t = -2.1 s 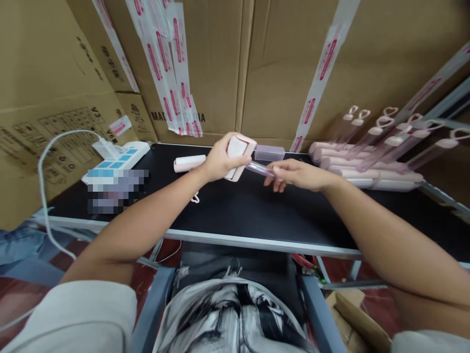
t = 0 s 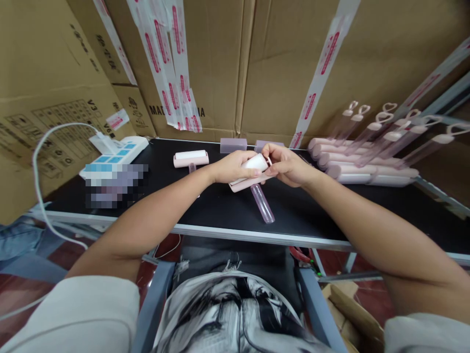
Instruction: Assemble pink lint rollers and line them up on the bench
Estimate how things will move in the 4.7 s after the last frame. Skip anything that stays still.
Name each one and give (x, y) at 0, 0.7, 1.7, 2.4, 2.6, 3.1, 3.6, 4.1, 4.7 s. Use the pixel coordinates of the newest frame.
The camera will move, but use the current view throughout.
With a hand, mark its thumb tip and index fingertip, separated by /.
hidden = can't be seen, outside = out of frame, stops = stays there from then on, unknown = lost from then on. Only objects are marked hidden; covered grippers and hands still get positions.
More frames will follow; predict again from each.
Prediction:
white lint roll: (250, 167) (241, 150) (247, 152) (255, 156) (269, 150) (297, 143) (297, 145) (298, 141) (298, 141)
round pink roll end plug: hidden (246, 139) (270, 150) (284, 162) stops
left hand: (264, 177)/(261, 169) (247, 151)/(243, 140) (250, 154)/(239, 147) (264, 154)/(261, 141) (280, 145)/(275, 134) (263, 165)/(266, 157) (263, 157)/(271, 154) (261, 156)/(266, 157) (246, 179)/(242, 180)
right hand: (265, 176)/(267, 158) (260, 171)/(255, 170) (266, 155)/(262, 144) (282, 162)/(282, 163) (275, 156)/(275, 135) (290, 149)/(302, 135) (302, 140)/(308, 124) (280, 163)/(277, 163) (285, 152)/(280, 155)

